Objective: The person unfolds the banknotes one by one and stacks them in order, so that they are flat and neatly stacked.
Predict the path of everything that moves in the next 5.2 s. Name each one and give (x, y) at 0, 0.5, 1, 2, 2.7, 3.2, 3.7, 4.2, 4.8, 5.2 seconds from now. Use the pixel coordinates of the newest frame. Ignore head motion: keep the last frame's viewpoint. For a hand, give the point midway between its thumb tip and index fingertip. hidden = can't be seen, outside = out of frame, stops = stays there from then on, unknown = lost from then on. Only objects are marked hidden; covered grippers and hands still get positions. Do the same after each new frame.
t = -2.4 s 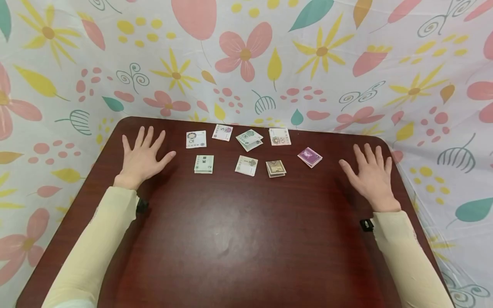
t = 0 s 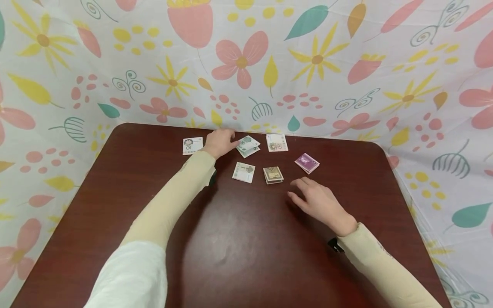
green 50 banknote: (247, 146) (248, 146) (246, 145) (249, 151) (253, 190) (258, 210) (257, 210) (261, 187) (258, 188) (255, 191)
left hand: (244, 141) (246, 144) (243, 144) (245, 145) (255, 176) (263, 193) (264, 192) (253, 183) (253, 186) (250, 186)
right hand: (297, 190) (297, 190) (299, 190) (297, 188) (286, 186) (276, 195) (278, 202) (284, 189) (281, 192) (280, 194)

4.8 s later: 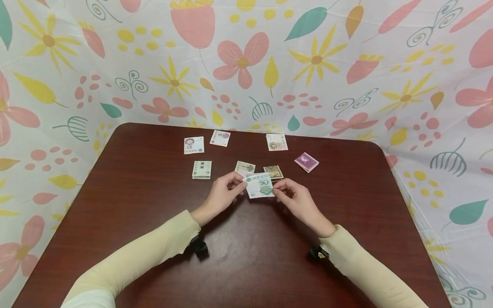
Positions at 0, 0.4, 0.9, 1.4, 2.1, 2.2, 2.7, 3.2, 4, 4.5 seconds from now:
green 50 banknote: (259, 186) (256, 188) (256, 199) (255, 199) (253, 201) (253, 201) (249, 206) stops
left hand: (253, 184) (251, 184) (252, 191) (246, 191) (235, 194) (235, 195) (236, 203) stops
right hand: (281, 190) (280, 192) (279, 189) (281, 190) (285, 192) (285, 194) (279, 204) stops

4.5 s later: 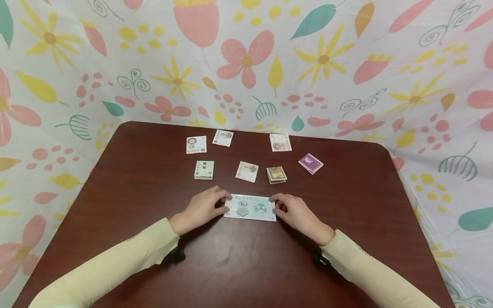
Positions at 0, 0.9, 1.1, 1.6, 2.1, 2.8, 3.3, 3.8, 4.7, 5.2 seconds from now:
left hand: (238, 206) (230, 191) (232, 187) (246, 171) (240, 198) (240, 202) stops
right hand: (280, 206) (280, 207) (280, 207) (280, 207) (279, 206) (289, 183) (300, 150) (296, 151) (297, 147) (299, 146)

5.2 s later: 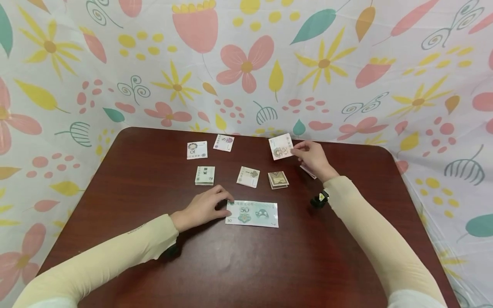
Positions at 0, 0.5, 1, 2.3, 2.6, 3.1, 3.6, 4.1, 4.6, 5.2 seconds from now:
pinkish-brown 20 banknote: (281, 146) (281, 156) (278, 174) (263, 203) (262, 202) (258, 200) (258, 204) (254, 203) (255, 199) (258, 195)
left hand: (241, 208) (241, 209) (241, 206) (261, 196) (260, 197) (255, 196) (253, 198) (250, 199) (245, 195) (241, 191)
right hand: (301, 150) (302, 160) (300, 175) (284, 198) (283, 196) (290, 188) (280, 198) (279, 198) (279, 202) (287, 194)

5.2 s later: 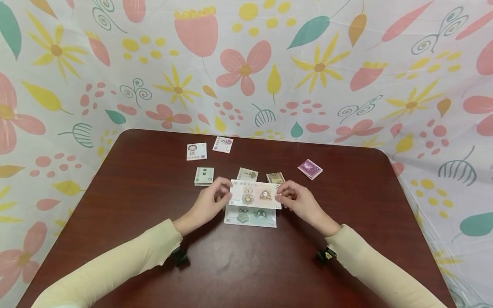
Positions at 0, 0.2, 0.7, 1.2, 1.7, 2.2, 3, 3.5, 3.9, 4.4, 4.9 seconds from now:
pinkish-brown 20 banknote: (256, 194) (255, 199) (251, 208) (250, 212) stops
left hand: (240, 191) (240, 199) (238, 208) (237, 210) (236, 210) (236, 211) (236, 211) (234, 195) (209, 156) (203, 149) (201, 149)
right hand: (285, 194) (284, 200) (281, 210) (280, 213) stops

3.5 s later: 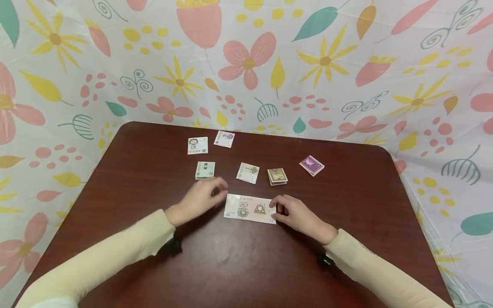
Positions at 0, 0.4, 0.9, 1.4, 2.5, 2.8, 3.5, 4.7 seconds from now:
pale blue 10 banknote: (198, 145) (198, 145) (198, 146) (198, 146) (195, 147) (194, 146) (210, 147) (256, 187)
left hand: (235, 190) (210, 151) (204, 144) (202, 144) (194, 143) (193, 144) (209, 147) (253, 186)
right hand: (280, 212) (280, 212) (280, 212) (280, 212) (281, 212) (281, 212) (281, 212) (274, 194)

